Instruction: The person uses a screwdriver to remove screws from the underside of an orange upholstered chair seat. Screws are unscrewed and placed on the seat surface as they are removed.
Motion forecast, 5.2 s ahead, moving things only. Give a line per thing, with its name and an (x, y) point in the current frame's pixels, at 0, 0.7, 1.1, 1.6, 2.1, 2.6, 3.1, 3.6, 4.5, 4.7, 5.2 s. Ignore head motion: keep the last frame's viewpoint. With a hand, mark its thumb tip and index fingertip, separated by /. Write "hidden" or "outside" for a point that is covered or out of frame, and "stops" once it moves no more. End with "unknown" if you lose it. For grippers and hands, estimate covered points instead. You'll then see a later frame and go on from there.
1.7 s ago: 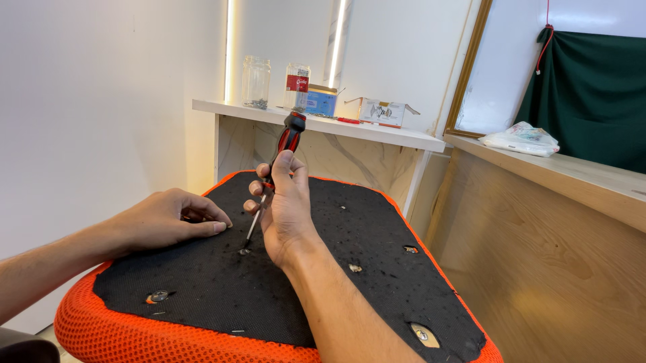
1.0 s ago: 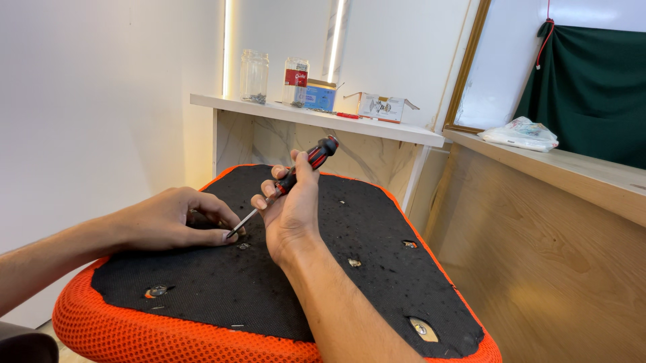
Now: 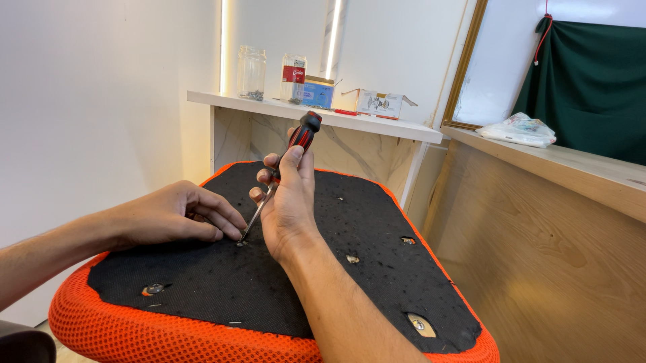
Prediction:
red and black screwdriver: (281, 171) (273, 165) (261, 157) (264, 157) (271, 161) (263, 159) stops
left hand: (217, 235)/(244, 224) (218, 234)/(243, 227) (243, 239)/(242, 234) (247, 240)/(244, 236) (248, 241)/(241, 238) (240, 247)/(238, 244) (231, 237)/(247, 218) (240, 236)/(251, 222) (235, 236)/(255, 223) (236, 236)/(255, 224) (240, 235)/(255, 221)
right hand: (297, 144)/(287, 134) (285, 137)/(271, 138) (260, 137)/(254, 140) (275, 136)/(257, 149) (288, 136)/(268, 154) (279, 140)/(258, 153) (283, 137)/(244, 147) (282, 138)/(241, 145) (280, 143)/(245, 148) (282, 140)/(248, 149) (288, 141)/(253, 150)

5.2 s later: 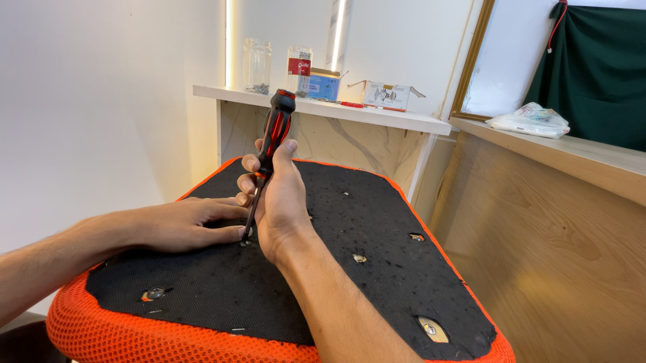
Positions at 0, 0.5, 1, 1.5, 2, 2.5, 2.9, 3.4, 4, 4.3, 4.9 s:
right hand: (294, 137)/(258, 147) (275, 136)/(255, 151) (293, 134)/(255, 147) (285, 131)/(243, 139) (281, 135)/(263, 153) (281, 137)/(252, 146) (289, 135)/(251, 143) (285, 140)/(267, 150) (301, 138)/(264, 149) (298, 137)/(263, 148) (289, 139)/(265, 148)

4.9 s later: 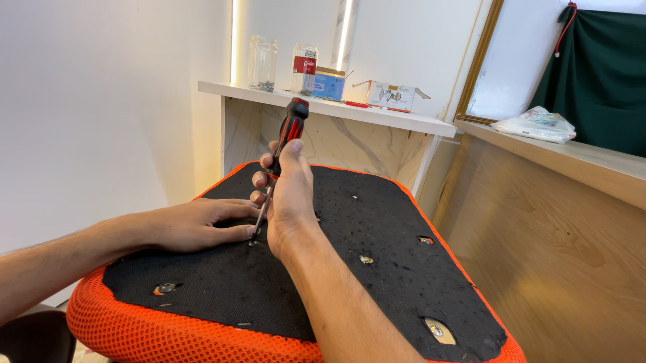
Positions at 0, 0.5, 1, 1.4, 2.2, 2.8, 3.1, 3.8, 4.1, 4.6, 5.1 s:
left hand: (252, 232)/(273, 216) (251, 227)/(268, 209) (250, 230)/(265, 213) (250, 231)/(266, 215) (251, 231)/(268, 214) (252, 232)/(264, 216) (252, 233)/(265, 213) (250, 235)/(257, 222) (249, 230)/(267, 218) stops
right hand: (298, 138)/(273, 146) (305, 132)/(264, 137) (294, 136)/(274, 148) (298, 134)/(265, 143) (311, 125)/(270, 138) (312, 133)/(272, 148) (317, 128)/(268, 144) (309, 127)/(259, 150) (303, 128)/(268, 149) (316, 129)/(269, 145) (311, 131)/(278, 152)

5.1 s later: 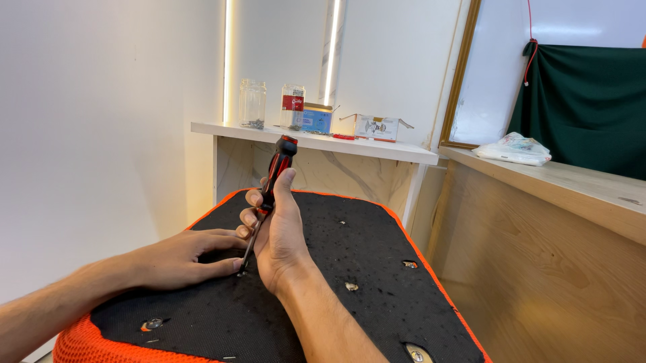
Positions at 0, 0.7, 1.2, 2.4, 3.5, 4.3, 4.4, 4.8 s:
right hand: (295, 168)/(265, 188) (304, 169)/(261, 182) (284, 159)/(253, 175) (292, 171)/(256, 179) (287, 166)/(259, 190) (290, 169)/(260, 182) (297, 166)/(255, 183) (295, 168)/(252, 186)

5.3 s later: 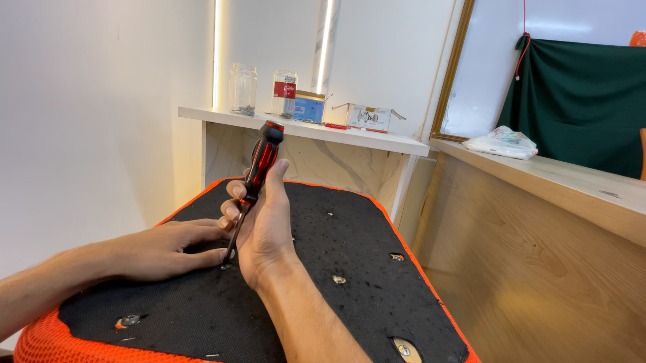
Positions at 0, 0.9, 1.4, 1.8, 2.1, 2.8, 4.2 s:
right hand: (291, 158)/(249, 180) (281, 155)/(247, 174) (289, 158)/(242, 176) (292, 159)/(244, 178) (292, 155)/(248, 180) (298, 162)/(254, 172) (307, 167)/(265, 180)

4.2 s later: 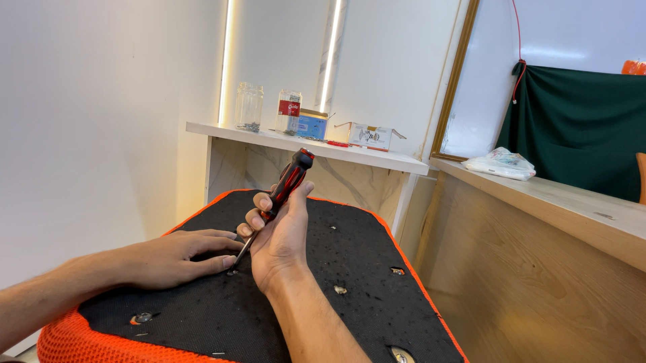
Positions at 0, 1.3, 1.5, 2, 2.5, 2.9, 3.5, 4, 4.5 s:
right hand: (317, 181)/(275, 193) (294, 173)/(263, 180) (303, 176)/(255, 187) (299, 176)/(268, 183) (303, 174)/(263, 186) (305, 174)/(259, 184) (301, 170)/(266, 190) (304, 174)/(260, 183) (292, 171)/(264, 191)

